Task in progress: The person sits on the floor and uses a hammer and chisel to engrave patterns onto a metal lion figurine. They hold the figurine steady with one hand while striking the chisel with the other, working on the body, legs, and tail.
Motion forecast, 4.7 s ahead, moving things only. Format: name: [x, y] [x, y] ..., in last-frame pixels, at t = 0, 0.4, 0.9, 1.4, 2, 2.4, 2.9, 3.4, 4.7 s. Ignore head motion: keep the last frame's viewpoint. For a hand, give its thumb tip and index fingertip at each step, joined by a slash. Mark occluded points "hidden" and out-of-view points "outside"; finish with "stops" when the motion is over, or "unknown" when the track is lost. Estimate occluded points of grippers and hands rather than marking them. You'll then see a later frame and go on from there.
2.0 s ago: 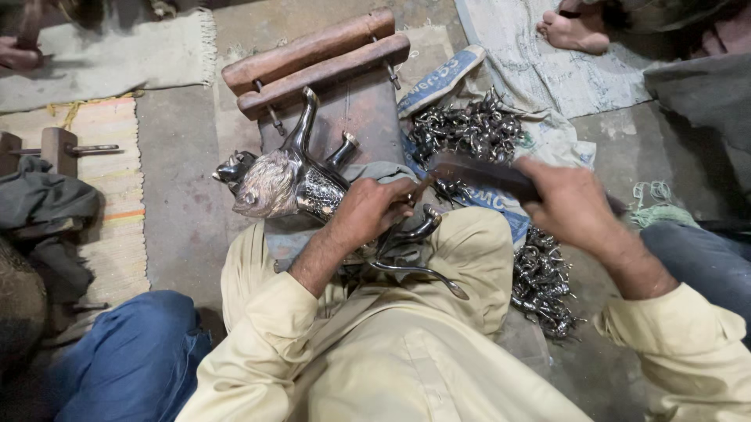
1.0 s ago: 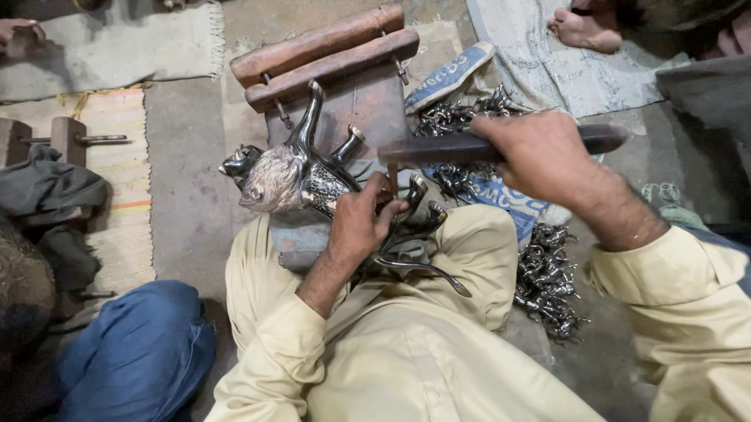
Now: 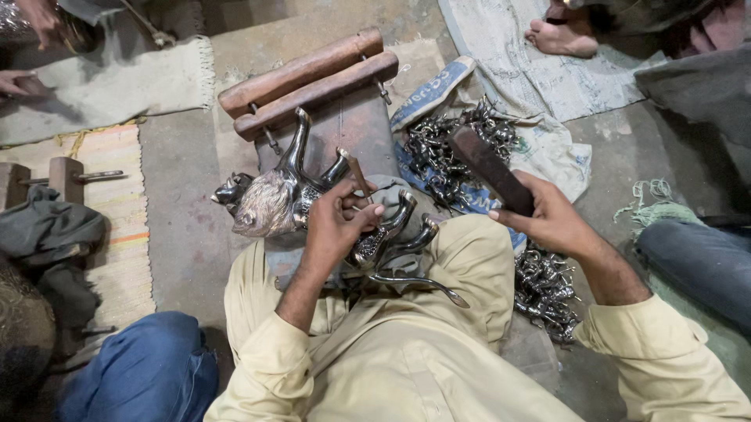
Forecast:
dark wooden mallet stick: [502, 183] [492, 204] [492, 169] [482, 146] [488, 159] [474, 149] [498, 180] [500, 154] [497, 189]
small rusty chisel: [360, 181] [389, 193] [390, 199] [378, 196] [394, 202] [383, 208] [394, 216] [394, 203] [393, 217]
left hand: [377, 209]/[371, 186] [397, 220]/[387, 193] [397, 221]/[385, 199] [387, 222]/[375, 203] [396, 226]/[388, 205] [392, 225]/[378, 208] [392, 233]/[391, 213] [392, 227]/[388, 201] [384, 235]/[385, 215]
right hand: [491, 216]/[495, 197] [480, 231]/[475, 209] [497, 187]/[482, 158] [486, 166]/[491, 141] [501, 186]/[494, 158] [483, 173]/[483, 144] [498, 189]/[481, 163] [495, 181]/[505, 154] [504, 200]/[484, 174]

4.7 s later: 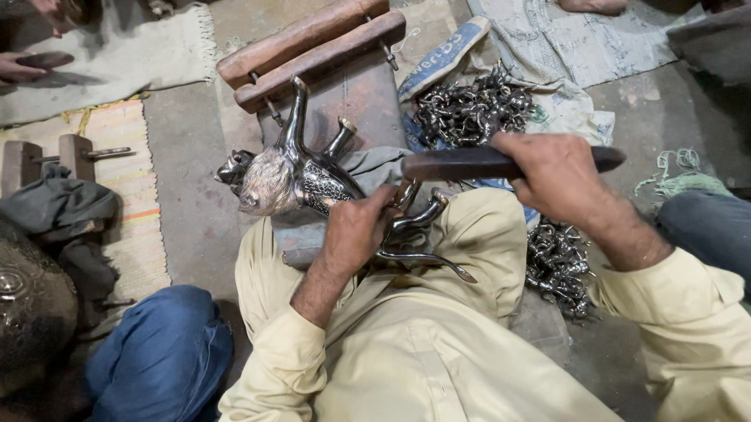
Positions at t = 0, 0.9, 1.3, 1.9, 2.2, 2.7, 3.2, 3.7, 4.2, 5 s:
dark wooden mallet stick: [512, 162] [498, 142] [505, 156] [505, 162] [496, 155] [492, 157] [493, 154] [475, 147] [492, 170] [514, 195]
small rusty chisel: [400, 193] [380, 187] [387, 196] [388, 203] [383, 202] [389, 208] [380, 202] [372, 211] [318, 206] [408, 202]
left hand: [391, 212]/[392, 192] [386, 209]/[377, 192] [388, 217]/[386, 196] [390, 217]/[387, 201] [385, 219]/[380, 198] [378, 224]/[385, 204] [377, 222]/[378, 200] [378, 226]/[370, 210] [347, 212]/[335, 198] [393, 225]/[403, 212]
right hand: [519, 174]/[497, 146] [503, 155]/[488, 125] [509, 164]/[489, 142] [504, 170]/[484, 145] [501, 163]/[482, 139] [503, 168]/[484, 141] [502, 168]/[487, 138] [485, 160]/[467, 130] [493, 183]/[472, 155] [520, 207]/[505, 176]

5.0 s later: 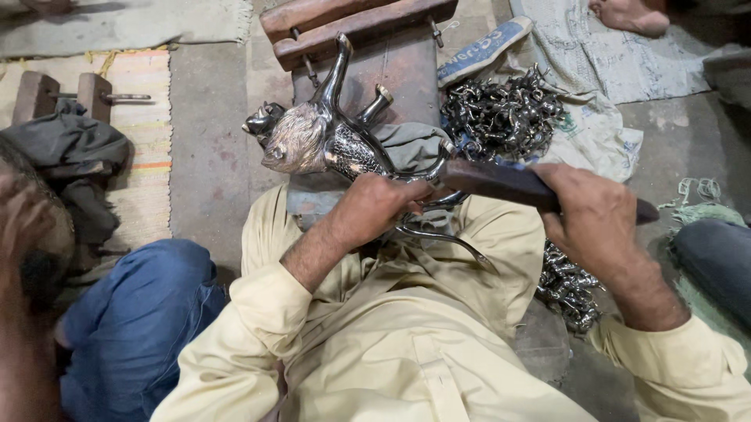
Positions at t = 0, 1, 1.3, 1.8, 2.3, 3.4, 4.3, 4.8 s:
dark wooden mallet stick: [542, 191] [542, 183] [542, 162] [486, 129] [506, 173] [503, 116] [464, 89] [490, 101]
small rusty chisel: [432, 184] [434, 181] [416, 178] [370, 207] [314, 168] [389, 175] [355, 195] [392, 161]
metal lion figurine: [354, 152] [353, 148] [353, 149] [345, 146] [352, 154] [346, 153] [343, 139] [350, 146]
left hand: [413, 205]/[425, 193] [420, 201]/[418, 184] [404, 196]/[407, 179] [391, 201]/[378, 198] [341, 186]/[329, 163] [388, 192]/[383, 170] [377, 191]/[360, 182] [395, 185]/[386, 162]
right hand: [546, 204]/[537, 171] [545, 201]/[541, 163] [541, 169]/[531, 142] [459, 132]/[443, 117] [495, 212]/[496, 189] [503, 131]/[488, 89] [443, 109]/[414, 96] [493, 120]/[483, 86]

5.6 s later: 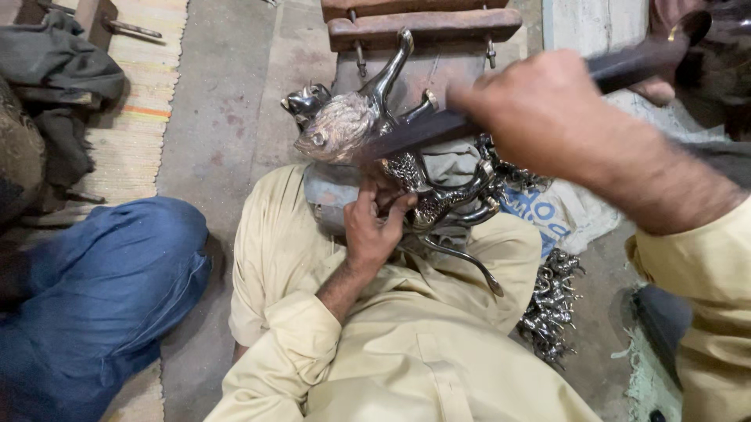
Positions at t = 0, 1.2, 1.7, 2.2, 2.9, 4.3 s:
dark wooden mallet stick: [522, 101] [505, 92] [462, 75] [512, 146] [584, 163] [540, 93]
small rusty chisel: [378, 185] [381, 188] [374, 194] [393, 169] [452, 176] [419, 168]
left hand: [405, 196]/[390, 189] [407, 200]/[393, 194] [404, 201]/[390, 192] [414, 192]/[406, 170] [442, 204]/[443, 176] [425, 192]/[414, 178]
right hand: [495, 116]/[473, 104] [499, 104]/[471, 86] [470, 96]/[458, 49] [510, 177]/[504, 143] [576, 172]/[567, 146] [525, 120]/[547, 88]

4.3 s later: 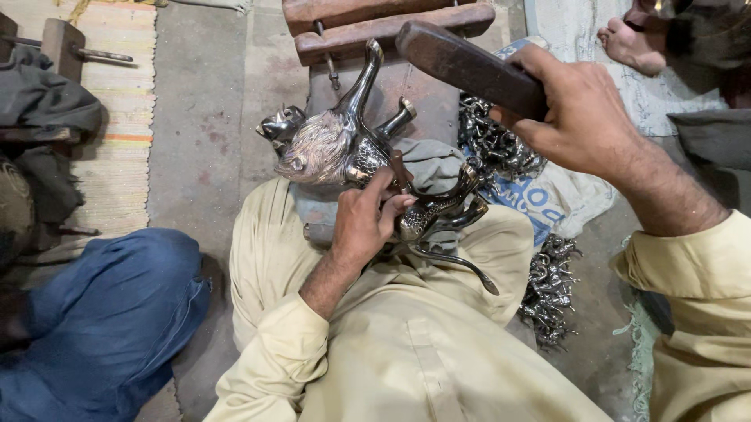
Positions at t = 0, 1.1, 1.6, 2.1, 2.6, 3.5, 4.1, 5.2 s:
dark wooden mallet stick: [510, 87] [510, 124] [550, 135] [557, 176] [540, 180] [517, 220] [557, 198] [562, 180]
small rusty chisel: [399, 172] [392, 165] [413, 158] [448, 173] [451, 178] [464, 183] [462, 189] [445, 169]
left hand: [408, 195]/[395, 182] [411, 189]/[390, 167] [420, 191]/[411, 164] [438, 207]/[440, 174] [432, 203]/[445, 181] [447, 212]/[460, 188] [443, 210]/[455, 188] [438, 205]/[436, 173]
right hand: [498, 116]/[517, 81] [508, 145]/[502, 101] [541, 150]/[517, 114] [549, 195]/[543, 152] [540, 206]/[543, 172] [500, 238]/[507, 211] [545, 220]/[560, 188] [560, 197]/[547, 160]

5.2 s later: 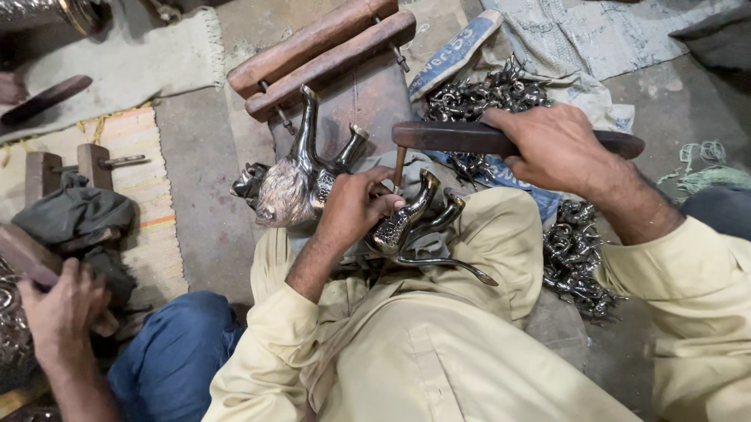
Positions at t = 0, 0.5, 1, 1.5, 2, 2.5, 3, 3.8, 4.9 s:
dark wooden mallet stick: [516, 140] [520, 179] [531, 162] [513, 185] [475, 124] [525, 156] [523, 203] [505, 183] [534, 157]
small rusty chisel: [399, 168] [407, 173] [429, 185] [421, 176] [381, 172] [413, 176] [431, 188] [373, 173] [426, 187]
left hand: [402, 203]/[393, 174] [409, 204]/[408, 182] [412, 208]/[422, 189] [408, 207]/[414, 184] [395, 194]/[378, 182] [411, 206]/[409, 178] [418, 213]/[428, 184] [389, 197]/[380, 183] [416, 214]/[421, 188]
right hand: [519, 157]/[495, 125] [512, 197]/[503, 160] [507, 183]/[526, 163] [519, 204]/[511, 167] [479, 139]/[462, 102] [524, 173]/[507, 138] [520, 219]/[527, 188] [507, 202]/[503, 168] [517, 187]/[528, 154]

